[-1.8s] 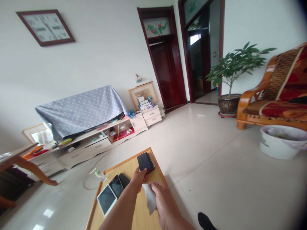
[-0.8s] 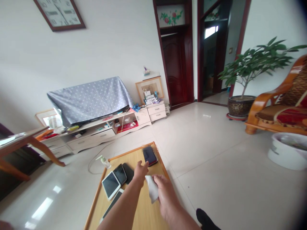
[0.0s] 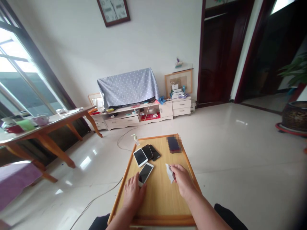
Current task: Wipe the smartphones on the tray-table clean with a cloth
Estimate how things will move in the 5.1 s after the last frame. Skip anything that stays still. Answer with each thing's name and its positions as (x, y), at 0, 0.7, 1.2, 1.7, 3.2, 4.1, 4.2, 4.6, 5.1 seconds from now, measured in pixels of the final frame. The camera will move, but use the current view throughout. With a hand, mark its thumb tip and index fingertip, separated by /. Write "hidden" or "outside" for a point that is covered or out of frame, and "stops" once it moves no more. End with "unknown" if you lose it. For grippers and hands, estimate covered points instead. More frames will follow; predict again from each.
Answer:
white smartphone: (145, 174) (152, 189) (149, 188) (144, 192) (147, 189) (144, 192) stops
small white cloth: (170, 172) (156, 179) (150, 186) (147, 186) hidden (150, 178) (150, 179) (155, 184) (152, 186)
left hand: (144, 184)/(139, 173) (151, 204)/(146, 186) (142, 204)/(139, 186) (137, 208)/(135, 188) (131, 206)/(128, 186) (134, 208)/(131, 185) (135, 207)/(132, 185) (136, 205)/(137, 192) (136, 204)/(137, 192)
right hand: (171, 166)/(171, 169) (159, 181)/(157, 185) (150, 197)/(143, 193) (147, 194)/(144, 195) (131, 195)/(132, 199) (152, 174)/(152, 178) (153, 179)/(152, 182) (155, 184)/(155, 184) (154, 188)/(153, 190)

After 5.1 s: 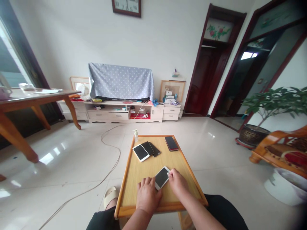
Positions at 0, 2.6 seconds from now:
left hand: (159, 189)/(156, 179) (155, 190)/(157, 190)
right hand: (170, 175)/(170, 178) (167, 168)/(167, 174)

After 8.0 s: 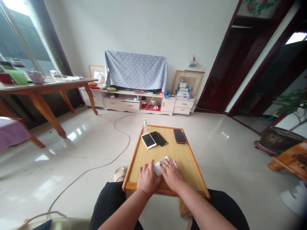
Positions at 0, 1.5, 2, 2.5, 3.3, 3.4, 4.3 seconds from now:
small white cloth: (163, 163) (162, 171) (158, 168) (158, 164) (165, 173) (167, 173) (170, 161)
right hand: (161, 168)/(160, 162) (162, 177)/(159, 171) (159, 172)/(155, 168) (161, 167)/(157, 163) (166, 182)/(162, 175) (168, 179)/(164, 173) (170, 166)/(168, 161)

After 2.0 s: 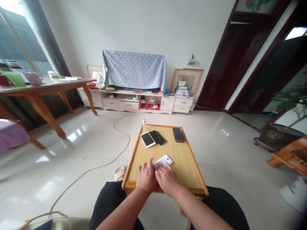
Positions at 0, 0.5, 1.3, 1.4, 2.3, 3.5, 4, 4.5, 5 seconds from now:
white smartphone: (163, 163) (162, 162) (164, 164) (164, 164) (162, 161) (162, 160) (160, 162) (156, 167) (157, 173)
small white cloth: (157, 167) (157, 163) (164, 172) (165, 171) (168, 160) (160, 166) (154, 166) (155, 158) (160, 166)
left hand: (156, 172)/(153, 160) (158, 173)/(154, 160) (160, 173)/(156, 162) (160, 174)/(156, 162) (155, 172)/(157, 162) (157, 172)/(155, 159) (155, 174)/(152, 161) (156, 177)/(153, 162) (158, 184)/(150, 168)
right hand: (158, 171)/(153, 167) (159, 166)/(156, 162) (165, 180)/(161, 174) (167, 178)/(163, 172) (169, 165)/(167, 160) (161, 171)/(157, 165) (157, 168)/(153, 162) (160, 165)/(156, 157) (165, 176)/(158, 165)

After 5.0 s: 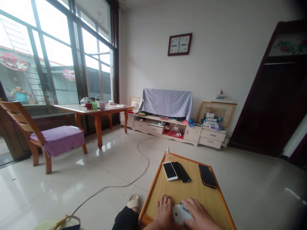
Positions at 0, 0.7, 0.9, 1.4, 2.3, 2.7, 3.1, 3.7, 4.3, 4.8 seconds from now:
white smartphone: (181, 214) (189, 228) outside outside outside outside outside (190, 224) (194, 229) outside
small white cloth: (184, 206) (197, 229) outside outside (213, 224) (195, 220) (193, 215) (207, 206) (216, 215) (222, 218)
left hand: (181, 229)/(173, 204) outside/(183, 223) outside outside outside outside outside outside/(182, 224) outside outside
right hand: (190, 223)/(182, 203) outside/(191, 228) outside/(192, 221) outside/(187, 226) (218, 229)/(212, 214) outside/(188, 213) (197, 229)/(192, 204) (214, 212)/(208, 195) outside/(200, 212) outside/(206, 217)

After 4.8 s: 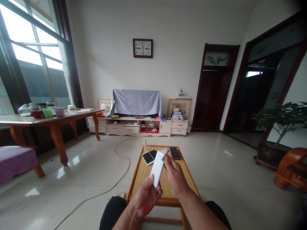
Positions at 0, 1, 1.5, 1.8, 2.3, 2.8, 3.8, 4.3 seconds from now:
white smartphone: (157, 169) (160, 174) (164, 184) (163, 185) (163, 171) (166, 173) (162, 173) (159, 175)
small white cloth: (165, 153) (171, 164) (163, 174) (163, 171) (168, 167) (177, 160) (167, 158) (159, 166)
left hand: (154, 176)/(155, 178) (152, 177)/(151, 179) (159, 181)/(153, 185) (160, 173)/(156, 169) (166, 181)/(168, 180) (166, 182)/(169, 183) (165, 184)/(163, 188) (162, 184)/(158, 190)
right hand: (167, 158)/(160, 157) (175, 165)/(168, 164) (165, 180)/(162, 183) (164, 175)/(160, 174) (165, 173)/(164, 163) (175, 160)/(167, 163) (168, 162)/(168, 151) (161, 168)/(159, 155)

